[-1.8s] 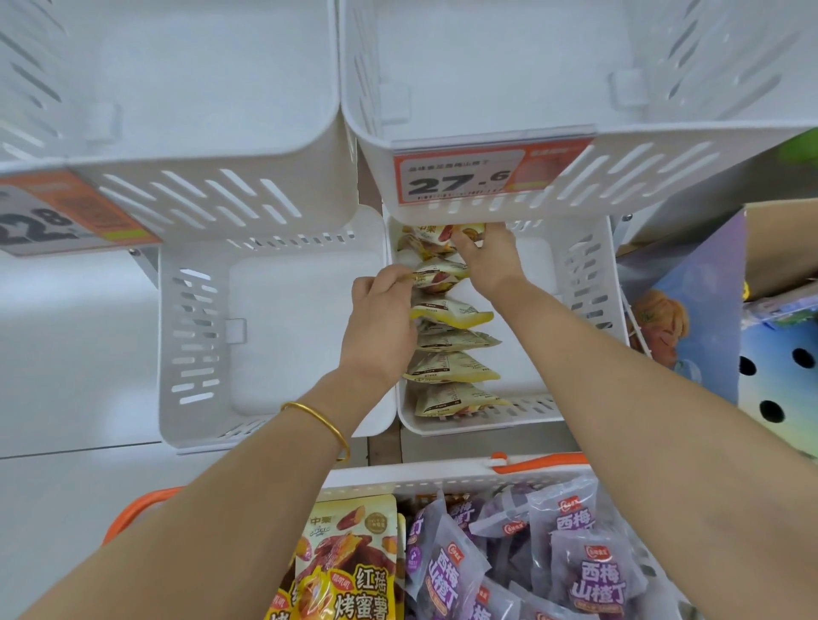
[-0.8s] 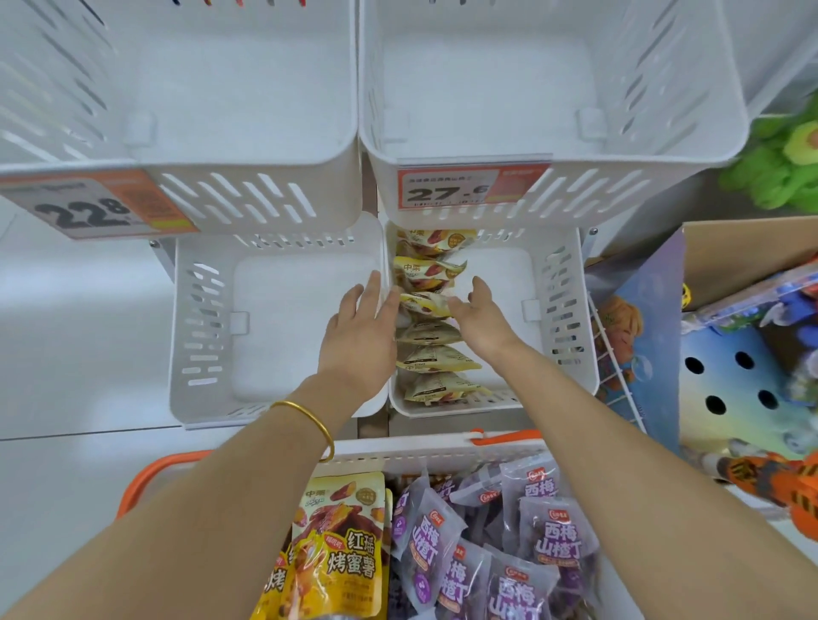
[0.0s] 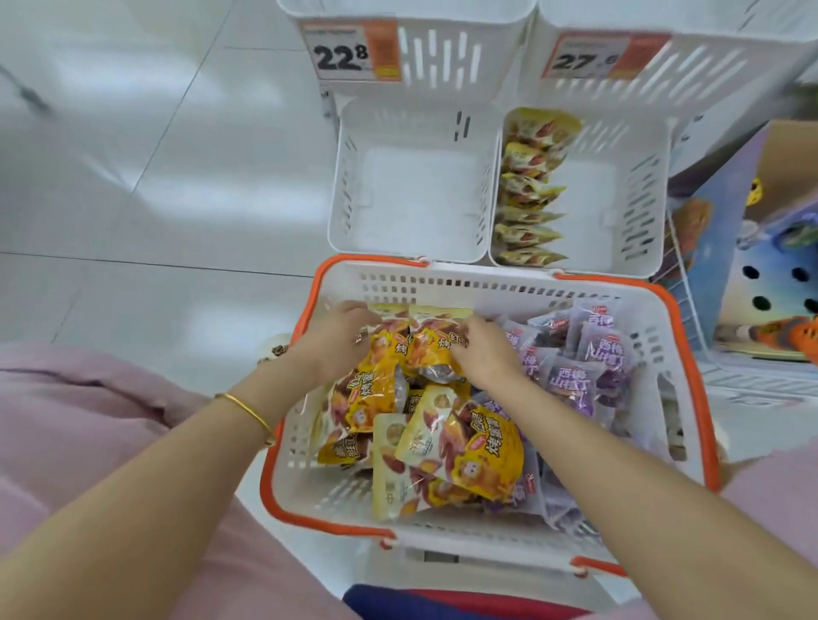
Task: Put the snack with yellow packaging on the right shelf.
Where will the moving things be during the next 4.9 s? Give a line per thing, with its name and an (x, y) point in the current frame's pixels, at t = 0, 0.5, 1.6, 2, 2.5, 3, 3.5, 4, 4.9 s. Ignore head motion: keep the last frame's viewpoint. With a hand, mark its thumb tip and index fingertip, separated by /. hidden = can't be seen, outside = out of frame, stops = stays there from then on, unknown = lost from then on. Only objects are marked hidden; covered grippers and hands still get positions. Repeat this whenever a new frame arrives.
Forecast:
yellow snack pouch: (437, 343) (444, 342) (563, 260) (540, 264) (543, 279) (581, 253) (613, 212) (565, 252) (560, 261)
yellow snack pouch: (386, 348) (388, 358) (460, 269) (464, 275) (486, 285) (545, 254) (615, 188) (569, 232) (561, 235)
left hand: (367, 336)/(379, 312) (383, 412)/(382, 352) (445, 258)/(429, 233) (475, 227)/(464, 222) (525, 242)/(506, 224) (593, 204)/(606, 179) (541, 225)/(549, 200) (527, 251)/(542, 225) (525, 239)/(541, 213)
right hand: (454, 341)/(461, 332) (435, 354)/(465, 346) (564, 271)/(560, 256) (557, 286)/(536, 250) (521, 308)/(520, 262) (603, 244)/(604, 202) (633, 207)/(643, 179) (576, 256)/(584, 226) (593, 267)/(568, 237)

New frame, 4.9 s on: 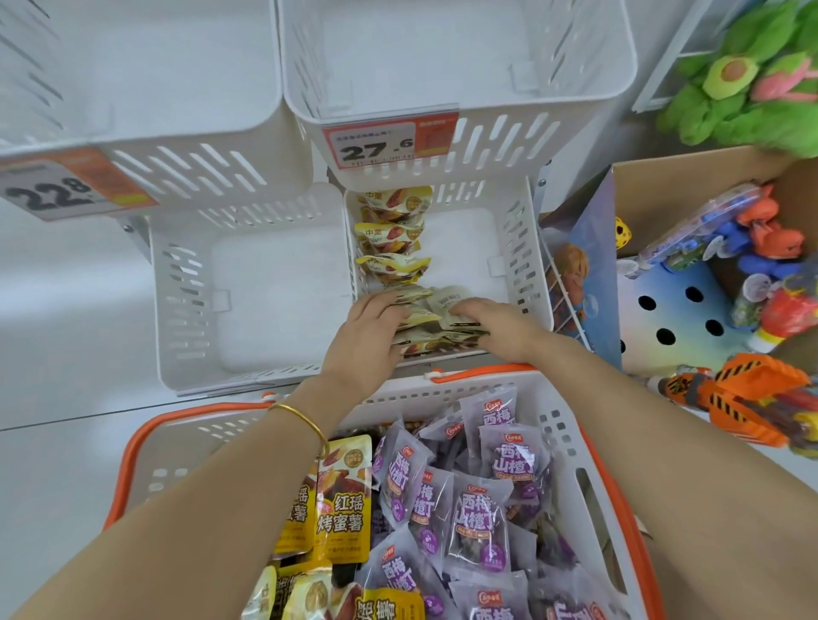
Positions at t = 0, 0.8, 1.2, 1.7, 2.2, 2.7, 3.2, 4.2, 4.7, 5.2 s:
yellow snack pouch: (450, 337) (471, 335) stops
yellow snack pouch: (445, 307) (478, 309) stops
yellow snack pouch: (297, 518) (273, 499) (279, 495) (261, 446) (399, 427) (480, 224) (445, 263) (455, 270) stops
yellow snack pouch: (343, 499) (342, 471) (335, 466) (353, 438) (425, 437) (480, 248) (451, 283) (464, 287) stops
yellow snack pouch: outside outside outside outside outside hidden hidden outside (341, 603) (341, 525)
yellow snack pouch: outside outside outside outside outside outside outside outside (223, 569) (250, 507)
left hand: (393, 335)/(407, 299) (237, 510)/(240, 474) (271, 512)/(254, 454) (263, 453)/(277, 397) (420, 479)/(383, 325) (431, 294)/(411, 224) (396, 310)/(401, 260) (218, 588)/(253, 523) (213, 499)/(194, 513) (229, 442)/(221, 447)
right hand: (485, 339)/(453, 307) (327, 508)/(354, 463) (331, 490)/(342, 491) (380, 439)/(375, 429) (429, 463)/(429, 331) (516, 252)/(509, 228) (471, 286)/(453, 262) outside/(323, 535) (345, 522)/(333, 523) (368, 458)/(361, 444)

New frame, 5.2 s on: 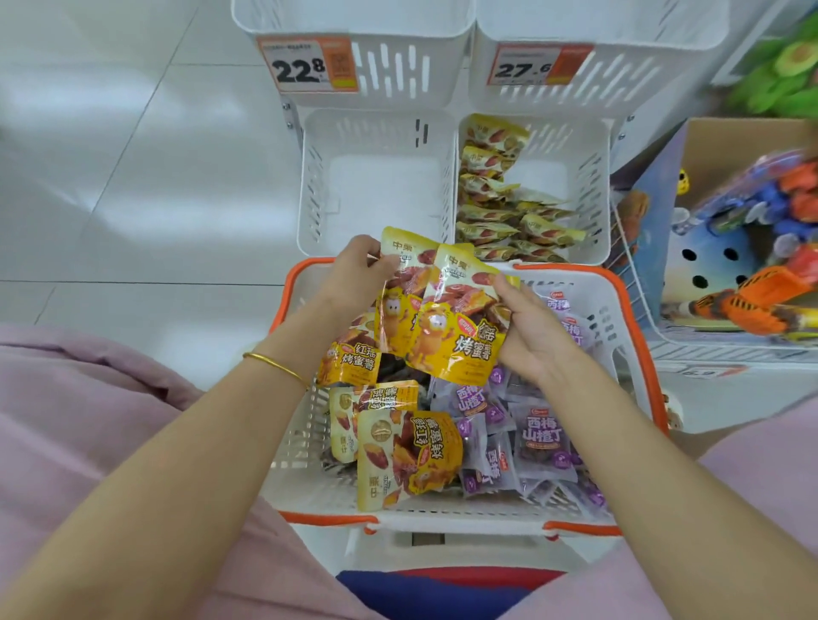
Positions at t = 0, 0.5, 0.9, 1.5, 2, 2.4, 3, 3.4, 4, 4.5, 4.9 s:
yellow snack pouch: (463, 316) (496, 284) (592, 182) (552, 159) (532, 179) (540, 182) stops
yellow snack pouch: (408, 291) (473, 264) (576, 172) (556, 142) (534, 157) (546, 166) stops
yellow snack pouch: (409, 456) (409, 456) (409, 456) (409, 456) (409, 456) (409, 456) (409, 456) (409, 456) (409, 456) (451, 332) (437, 344)
yellow snack pouch: (371, 407) (371, 407) (371, 407) (371, 407) (371, 407) (371, 407) (371, 407) (371, 407) (383, 402) (368, 374) (370, 345)
left hand: (396, 251)/(387, 258) (504, 301)/(474, 240) (576, 218)/(581, 143) (526, 170)/(531, 127) (503, 173)/(497, 134) (506, 173)/(497, 138) (465, 225)/(451, 201) (343, 348)/(337, 318) (383, 413)/(359, 409) (366, 343)/(354, 343) (377, 281)/(375, 293)
right hand: (487, 277)/(477, 275) (527, 247)/(542, 238) (588, 210)/(594, 156) (587, 169)/(573, 136) (551, 186)/(557, 148) (531, 185)/(553, 143) (531, 205)/(550, 167) (402, 335)/(399, 310) (415, 390)/(410, 367) (505, 322)/(489, 317) (493, 349)/(481, 338)

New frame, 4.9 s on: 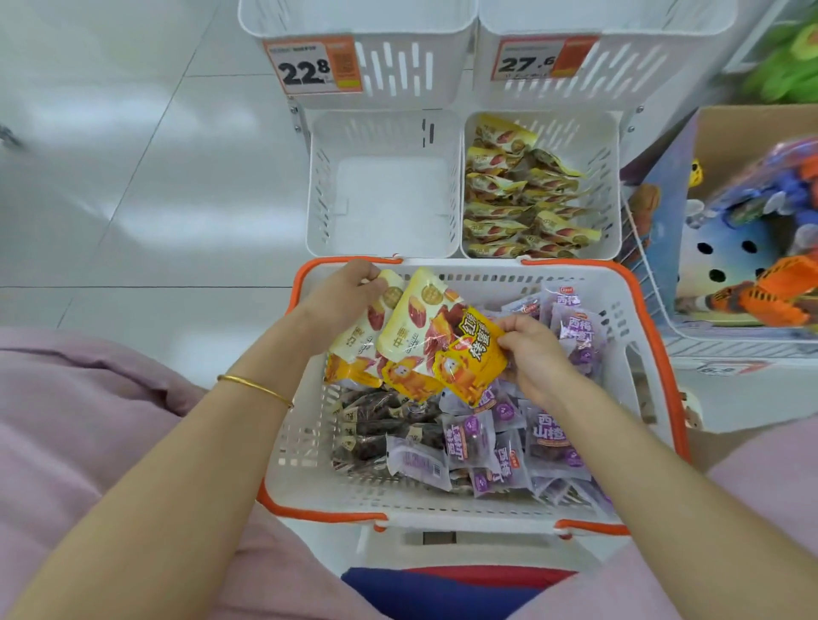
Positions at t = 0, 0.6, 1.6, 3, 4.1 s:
yellow snack pouch: (444, 339) (452, 327) (629, 186) (600, 172) (604, 184)
yellow snack pouch: (377, 343) (433, 334) (640, 161) (618, 153) (609, 169)
left hand: (383, 278)/(381, 290) (446, 298)/(431, 291) (565, 154)/(558, 132) (532, 193)/(527, 179) (529, 168)/(537, 154)
right hand: (501, 345)/(489, 334) (511, 326)/(497, 318) (628, 187)/(645, 157) (602, 177)/(621, 147) (637, 177)/(617, 157)

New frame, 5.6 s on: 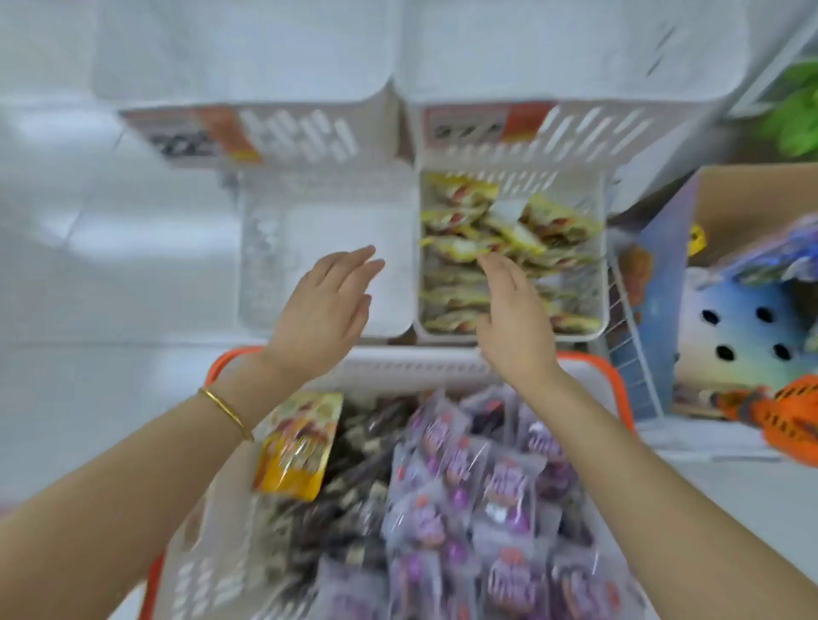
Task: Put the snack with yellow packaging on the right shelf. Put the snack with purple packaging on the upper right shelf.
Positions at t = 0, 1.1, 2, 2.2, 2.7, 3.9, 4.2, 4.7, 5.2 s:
yellow snack pouch: (299, 444) (360, 393) (535, 211) (524, 202) (522, 207) (551, 217) stops
purple snack packet: hidden hidden hidden hidden hidden (505, 494) (505, 494) (503, 503) (516, 456)
left hand: (363, 292)/(373, 266) (333, 446)/(329, 413) (484, 223)/(488, 174) (482, 226)/(484, 180) (481, 230)/(476, 190) (482, 301)/(470, 255) (474, 300)/(465, 254) (396, 499)/(402, 442) (492, 469)/(477, 426)
right hand: (489, 312)/(486, 256) (352, 460)/(351, 449) (580, 227)/(562, 195) (572, 222)/(555, 188) (547, 208)/(541, 178) (522, 295)/(538, 256) (529, 298)/(536, 260) (520, 492)/(536, 481) (513, 466)/(532, 427)

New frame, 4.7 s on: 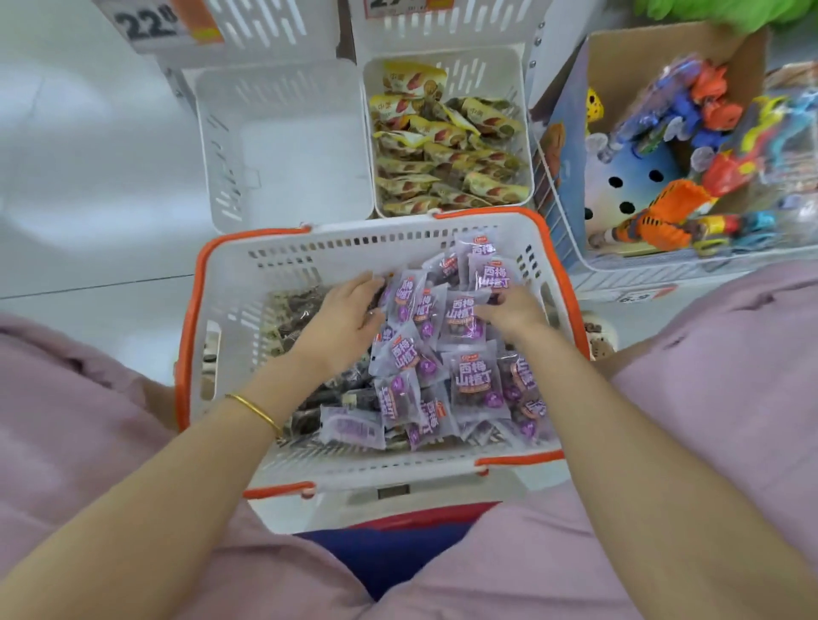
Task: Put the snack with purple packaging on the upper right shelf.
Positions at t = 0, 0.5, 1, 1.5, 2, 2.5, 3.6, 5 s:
purple snack packet: (464, 317) (467, 263) (406, 267) (388, 240) (404, 153) outside outside outside
purple snack packet: (492, 275) (484, 276) (475, 277) (457, 239) (427, 149) outside outside outside
purple snack packet: (477, 247) (477, 247) (477, 247) (477, 247) (477, 247) (477, 247) (477, 247) (484, 264)
left hand: (380, 308)/(379, 273) (449, 269)/(437, 253) (406, 259)/(394, 269) (378, 223)/(375, 231) (421, 176)/(403, 143) outside outside (433, 269)/(447, 254)
right hand: (475, 307)/(489, 305) (467, 277)/(480, 254) (477, 270)/(500, 255) (469, 223)/(470, 219) (413, 134)/(419, 76) outside outside (481, 259)/(494, 242)

